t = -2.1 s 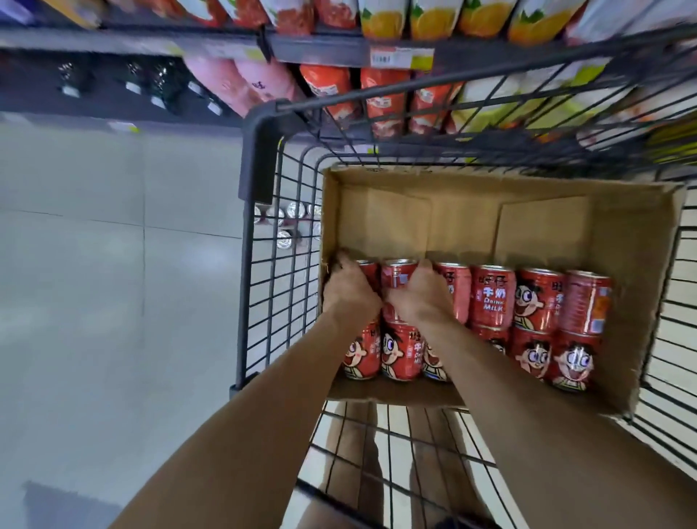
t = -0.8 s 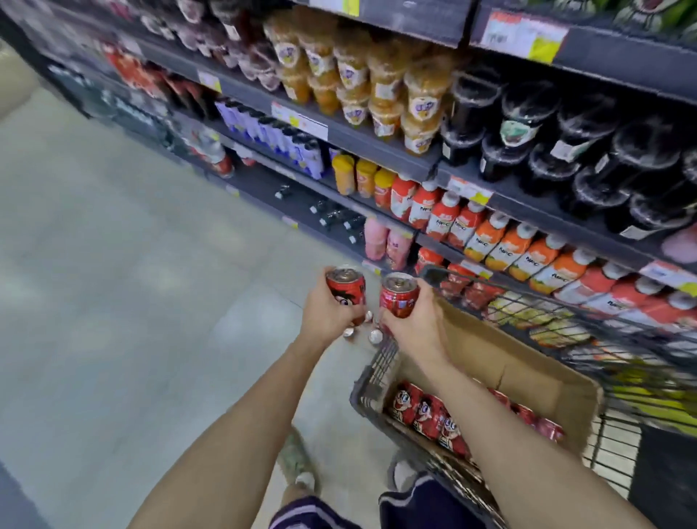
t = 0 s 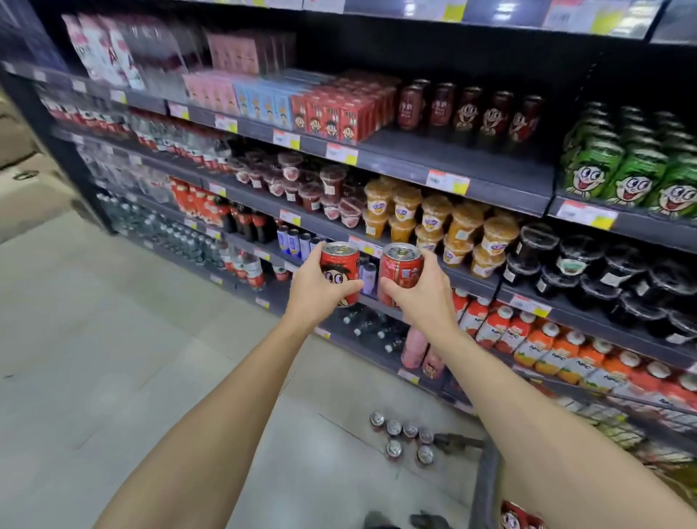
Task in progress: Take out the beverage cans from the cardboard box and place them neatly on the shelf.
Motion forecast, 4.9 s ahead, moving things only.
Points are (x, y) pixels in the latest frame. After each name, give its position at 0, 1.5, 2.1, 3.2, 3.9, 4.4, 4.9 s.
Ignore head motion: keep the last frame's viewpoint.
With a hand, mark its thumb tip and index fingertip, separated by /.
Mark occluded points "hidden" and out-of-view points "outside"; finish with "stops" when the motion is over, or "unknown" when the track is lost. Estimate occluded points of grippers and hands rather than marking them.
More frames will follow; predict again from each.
red milk can: (340, 272) (417, 124) (419, 127) (428, 116) (435, 107) stops
red milk can: (400, 273) (443, 127) stops
left hand: (362, 282)/(332, 245) (426, 138)/(419, 110) (427, 142)/(418, 118) (437, 127)/(418, 116) (440, 118)/(423, 106) (444, 121)/(426, 106) (433, 136)/(423, 134)
right hand: (382, 279)/(408, 252) (431, 135)/(463, 120) stops

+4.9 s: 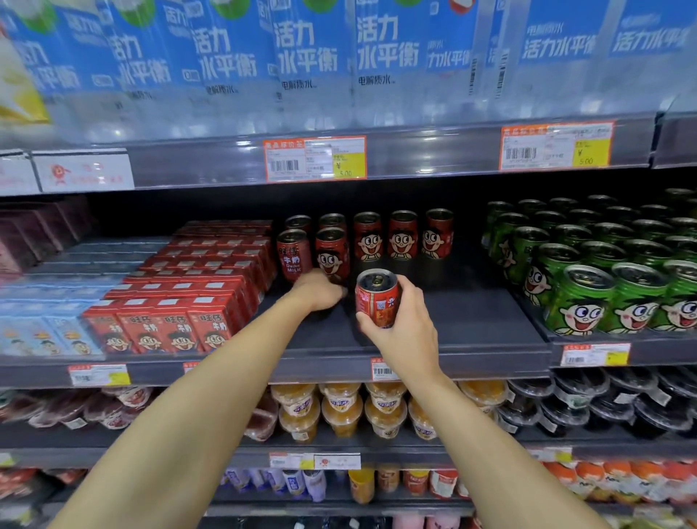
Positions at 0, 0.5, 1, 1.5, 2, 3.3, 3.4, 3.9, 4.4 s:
red milk can: (377, 299) (378, 299) (377, 299) (373, 273) (369, 254) stops
left hand: (346, 290)/(328, 286) (342, 326)/(331, 313) (340, 326)/(330, 312) (338, 326)/(330, 308) (339, 326)/(331, 308) (340, 327)/(329, 315) (340, 330)/(331, 317) (349, 378)/(336, 331) (334, 508)/(329, 460)
right hand: (358, 312)/(394, 275) (359, 315)/(395, 278) (362, 313)/(397, 277) (362, 282)/(389, 254) (357, 260)/(383, 238) (362, 325)/(381, 314) (365, 328)/(380, 316) (362, 351)/(378, 323) (370, 515)/(398, 473)

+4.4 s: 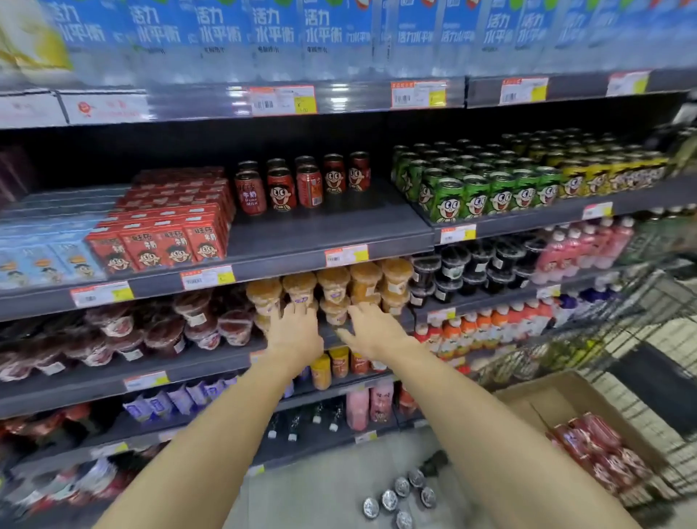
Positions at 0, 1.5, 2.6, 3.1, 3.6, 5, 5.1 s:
red milk can: hidden (568, 441) (568, 441) (568, 441) (548, 446) (558, 425) (564, 425)
red milk can: hidden (583, 435) (583, 435) (583, 435) (562, 437) (577, 410) (578, 411)
left hand: (315, 333)/(307, 313) outside (609, 438)/(583, 436) (567, 435)/(557, 450) (557, 441)/(535, 450) (578, 426)/(542, 419) (582, 425)/(549, 416)
right hand: (338, 329)/(351, 311) outside (633, 441)/(619, 429) (578, 438)/(570, 419) (559, 439)/(559, 430) (577, 421)/(563, 398) (577, 421)/(561, 397)

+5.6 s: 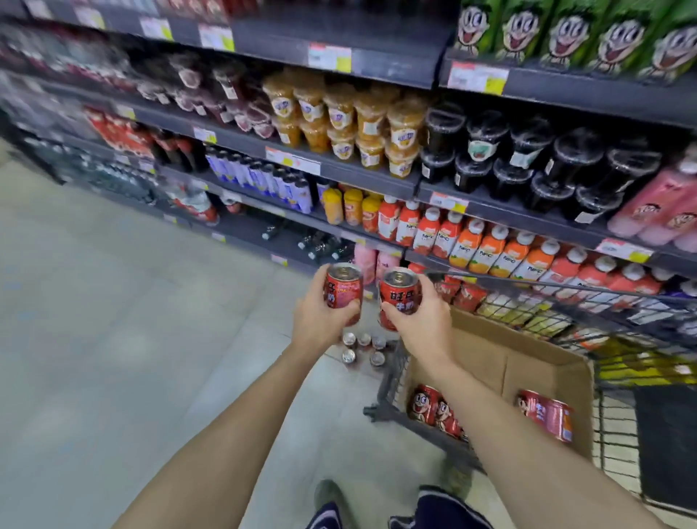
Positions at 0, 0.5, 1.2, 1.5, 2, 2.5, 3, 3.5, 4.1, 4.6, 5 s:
red milk can: (343, 291) (204, 245) (181, 116) (176, 39) outside outside outside outside outside outside outside
red milk can: (399, 297) (278, 234) (239, 111) (220, 37) outside outside (365, 3) stops
left hand: (359, 307)/(346, 274) (227, 260)/(204, 219) (198, 121)/(171, 93) (193, 44)/(167, 13) outside outside (333, 5)/outside (336, 13)/outside (347, 12)/outside outside outside
right hand: (383, 304)/(406, 277) (258, 243)/(288, 208) (223, 117)/(252, 90) (209, 44)/(235, 18) outside outside (351, 5)/outside (352, 11)/outside stops

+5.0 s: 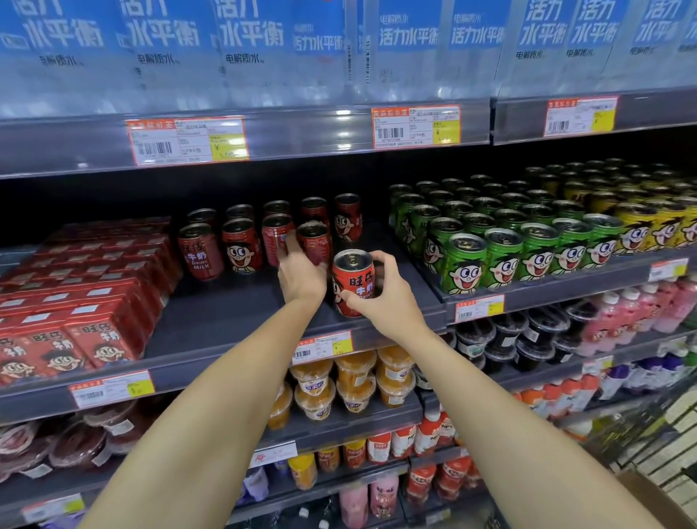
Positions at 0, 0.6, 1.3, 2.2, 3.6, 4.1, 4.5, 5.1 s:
red milk can: (314, 245) (318, 235) stops
red milk can: (353, 282) (354, 283) (357, 281) (358, 281) (359, 254) (359, 237) (356, 232) (354, 229)
left hand: (324, 261)/(296, 236) (328, 250)/(300, 223) (320, 246)/(297, 217) (327, 296)/(308, 293) (322, 308)/(311, 294) (323, 305)/(314, 289) (323, 306)/(314, 291) (323, 305)/(314, 295)
right hand: (341, 294)/(366, 256) (345, 294)/(366, 254) (347, 293)/(366, 255) (346, 292)/(371, 252) (348, 262)/(374, 233) (350, 244)/(369, 224) (348, 236)/(368, 217) (343, 236)/(364, 216)

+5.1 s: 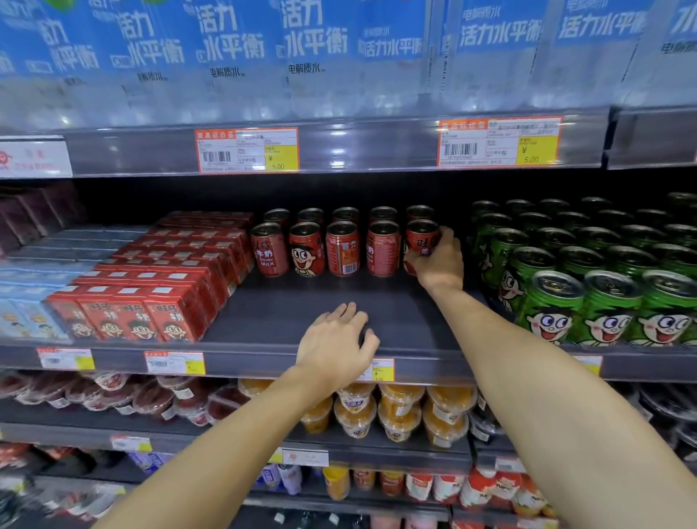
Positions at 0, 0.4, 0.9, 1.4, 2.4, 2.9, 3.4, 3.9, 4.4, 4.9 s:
left hand: (369, 325)/(365, 311) (368, 326)/(364, 314) (370, 331)/(362, 313) (399, 387)/(389, 342) outside unknown
right hand: (407, 252)/(435, 233) (406, 272)/(431, 269) (398, 329)/(426, 327) (414, 383)/(449, 345) outside unknown

